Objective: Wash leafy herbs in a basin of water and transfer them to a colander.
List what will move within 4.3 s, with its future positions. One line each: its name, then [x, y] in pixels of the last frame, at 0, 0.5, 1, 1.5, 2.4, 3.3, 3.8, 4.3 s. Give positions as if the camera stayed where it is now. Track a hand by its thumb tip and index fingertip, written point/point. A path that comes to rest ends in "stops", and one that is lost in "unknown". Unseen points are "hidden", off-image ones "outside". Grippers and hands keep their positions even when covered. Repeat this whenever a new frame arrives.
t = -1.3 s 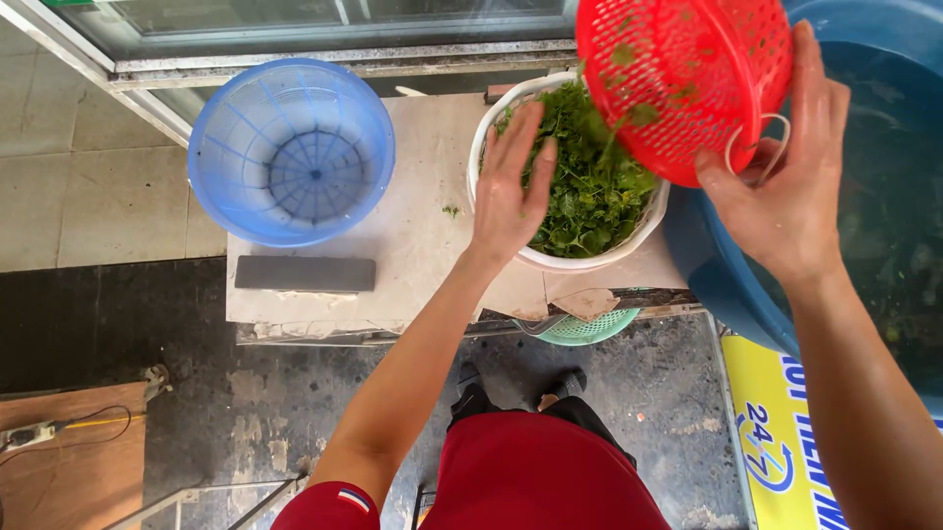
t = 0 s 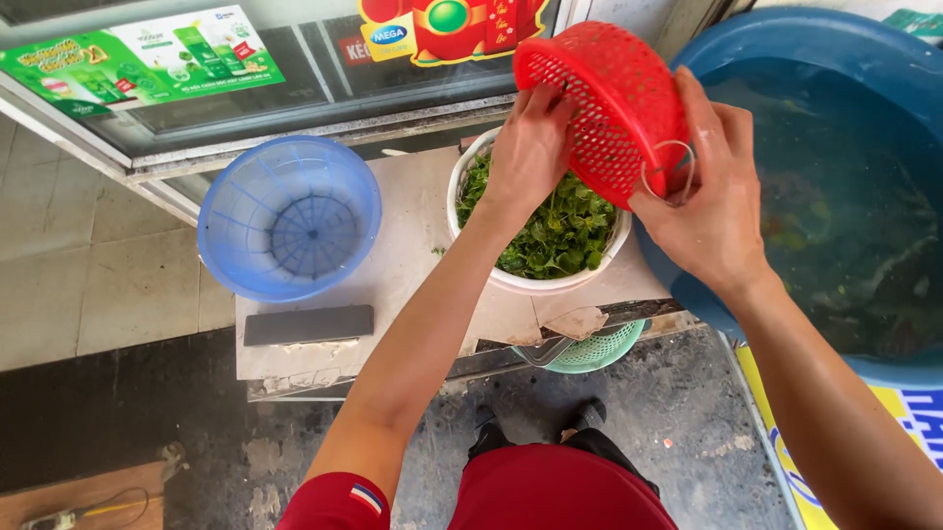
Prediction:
red plastic colander: [607, 110] [630, 96] [587, 141] [705, 96] [831, 202] outside outside hidden
left hand: [561, 130]/[564, 105] [542, 154]/[545, 135] [422, 82]/[448, 32] [574, 107]/[571, 74] [688, 207]/[678, 202] [777, 159]/[742, 175] [771, 120]/[774, 104] [761, 120]/[765, 110]
right hand: [634, 184]/[688, 70] [666, 165]/[743, 59] [647, 211]/[646, 127] [734, 176]/[815, 87] [901, 216]/[910, 185] outside outside unknown

